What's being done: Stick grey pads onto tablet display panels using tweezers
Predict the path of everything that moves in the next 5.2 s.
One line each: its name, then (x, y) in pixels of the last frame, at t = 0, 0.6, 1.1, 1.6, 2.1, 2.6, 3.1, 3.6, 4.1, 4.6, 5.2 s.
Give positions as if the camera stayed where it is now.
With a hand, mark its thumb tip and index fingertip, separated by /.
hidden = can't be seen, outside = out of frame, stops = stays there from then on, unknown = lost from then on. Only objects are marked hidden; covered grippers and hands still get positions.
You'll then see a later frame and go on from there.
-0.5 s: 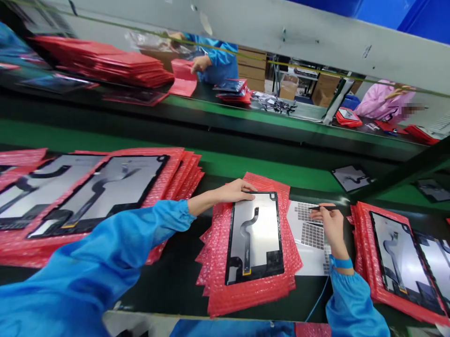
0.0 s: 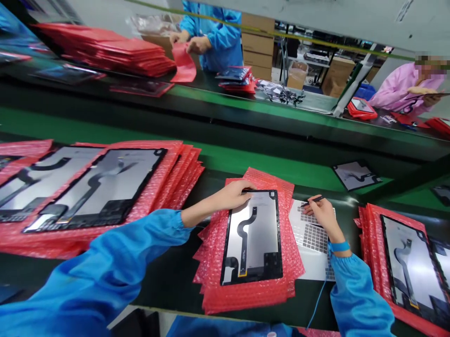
black tweezers: (313, 201) (316, 201) (297, 210) (295, 210) (294, 209) (321, 213) (351, 263) (348, 265) (352, 262) (270, 206) (250, 203)
left hand: (252, 195)/(258, 194) (253, 195)/(261, 192) (276, 255)/(275, 230) (274, 256)/(274, 232) (275, 255)/(276, 228) (276, 251)/(276, 222) (275, 248)/(274, 222) (275, 247)/(271, 222) (274, 253)/(274, 221) (260, 275)/(260, 229) (257, 274)/(258, 234)
right hand: (307, 200)/(309, 200) (310, 199)/(312, 199) (292, 209)/(291, 211) (288, 209)/(288, 211) (288, 209)/(288, 210) (316, 210)/(317, 211) (340, 260)/(340, 262) (336, 263)/(339, 264) (343, 260)/(344, 263) (261, 206)/(263, 209) (239, 202)/(244, 207)

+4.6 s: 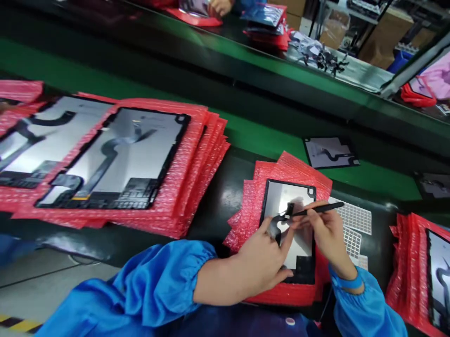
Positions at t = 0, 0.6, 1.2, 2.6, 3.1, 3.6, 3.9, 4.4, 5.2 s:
black tweezers: (318, 209) (289, 198) (289, 198) hidden (353, 224) (361, 229) (372, 225) (365, 213) (348, 205)
tablet display panel with flex cable: (288, 229) (288, 229) (288, 229) (128, 136) (125, 143) stops
tablet display panel with flex cable: (331, 152) (331, 152) (331, 152) (331, 152) (331, 152) (275, 127) (277, 109) (274, 215) (274, 225)
red bubble wrap sleeve: (285, 240) (285, 240) (285, 240) (132, 158) (127, 162) stops
left hand: (291, 272)/(292, 224) (289, 270)/(289, 229) (284, 272)/(285, 233) (89, 100)/(98, 91) (232, 94)/(229, 93) (277, 104)/(272, 103) (258, 90)/(253, 82) (290, 185)/(283, 180) (282, 185)/(281, 180)
right hand: (308, 208)/(306, 209) (278, 196)/(279, 199) (278, 196)/(278, 198) unknown

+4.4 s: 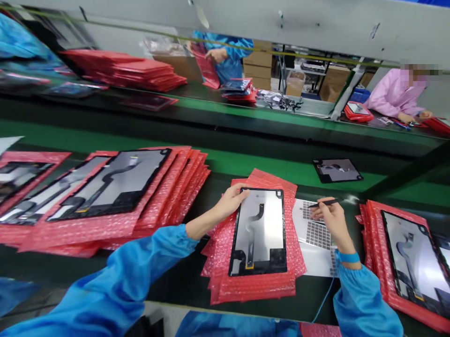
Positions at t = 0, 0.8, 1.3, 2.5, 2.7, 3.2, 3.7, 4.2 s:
black tweezers: (323, 204) (314, 202) (315, 202) (297, 207) (299, 206) (329, 219) (331, 223) (353, 262)
left hand: (254, 191)/(252, 190) (250, 193)/(251, 191) (252, 192)/(256, 190) (282, 246)/(283, 225) (283, 245)/(281, 220) (281, 242)/(282, 220) (282, 238)/(280, 218) (280, 238)/(279, 217)
right hand: (318, 201)/(318, 201) (309, 200)/(310, 203) (309, 200)/(311, 202) (292, 206)/(292, 208) (291, 207)/(291, 209) (323, 218)/(323, 220) (321, 222)/(323, 224) (343, 260)/(344, 262)

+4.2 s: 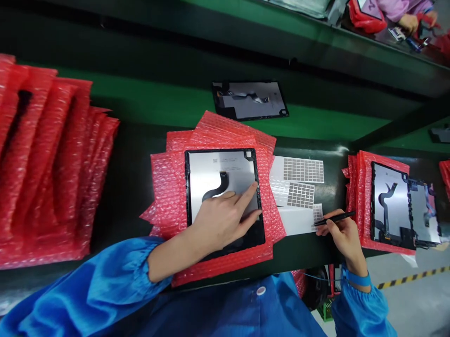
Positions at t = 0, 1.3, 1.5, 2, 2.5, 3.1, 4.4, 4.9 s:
black tweezers: (335, 218) (279, 181) (219, 163) (214, 166) (212, 166) (255, 174) (294, 165) (296, 169)
tablet display panel with flex cable: (224, 200) (224, 200) (224, 200) (224, 200) (224, 200) (229, 206) outside outside
red bubble wrap sleeve: (222, 211) (222, 211) (222, 211) (222, 211) (222, 211) (228, 217) outside outside
left hand: (257, 208)/(254, 184) (239, 234)/(240, 195) (233, 228)/(240, 195) (230, 224)/(242, 200) (222, 224)/(234, 207) (188, 195)/(187, 193) unknown
right hand: (325, 218)/(325, 218) (273, 180)/(275, 181) (200, 164)/(217, 167) (198, 167)/(212, 170) (195, 167)/(208, 170) (242, 173)/(247, 173) (292, 165)/(295, 161) unknown

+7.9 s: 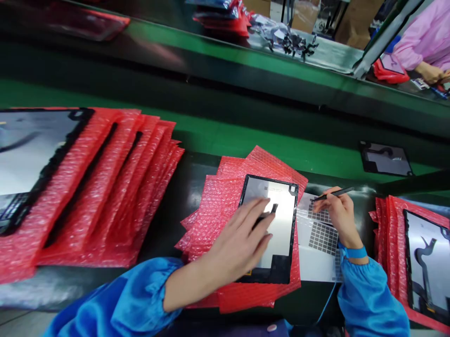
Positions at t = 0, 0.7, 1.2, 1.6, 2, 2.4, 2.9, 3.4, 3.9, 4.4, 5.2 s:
black tweezers: (333, 194) (314, 207) (315, 207) (315, 208) (315, 208) (319, 206) (341, 243) (354, 260) (360, 277) (365, 276) (268, 198)
left hand: (267, 233)/(274, 218) (287, 248)/(289, 225) (286, 247)/(289, 225) (286, 248)/(289, 225) (286, 247)/(289, 223) (287, 245)/(289, 218) (288, 243)/(291, 217) (289, 240)/(291, 216) (258, 241)/(272, 227) (239, 233)/(248, 208) (238, 236)/(242, 211)
right hand: (325, 193)/(324, 193) (308, 207)/(306, 208) (308, 207)/(306, 208) (308, 206)/(306, 208) (307, 207)/(305, 208) (313, 204)/(311, 205) (330, 240)/(328, 239) (343, 256)/(341, 256) (346, 273)/(346, 273) (358, 272)/(356, 275) (256, 196)/(260, 199)

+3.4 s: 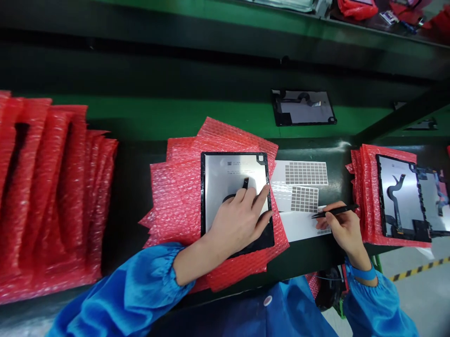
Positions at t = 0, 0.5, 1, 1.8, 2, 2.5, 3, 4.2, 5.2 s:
black tweezers: (334, 212) (342, 225) (346, 222) (231, 170) (229, 171) (229, 171) (231, 171) (282, 174) hidden
tablet display panel with flex cable: (236, 202) (236, 202) (236, 202) (236, 202) (236, 202) (236, 202) (236, 202) (244, 209) hidden
red bubble wrap sleeve: (229, 215) (229, 215) (229, 215) (229, 215) (229, 215) (229, 215) (229, 215) (237, 226) hidden
left hand: (269, 210)/(267, 186) (231, 217)/(240, 200) (212, 215)/(213, 187) (212, 218)/(208, 192) (211, 218)/(207, 192) (211, 218)/(207, 192) (211, 219)/(210, 191) (222, 199)/(219, 196) unknown
right hand: (323, 211)/(323, 212) (329, 224)/(330, 225) (339, 221)/(339, 224) (214, 171)/(225, 175) (214, 173)/(223, 177) (214, 172)/(221, 177) (214, 173)/(222, 177) (275, 174)/(276, 172) unknown

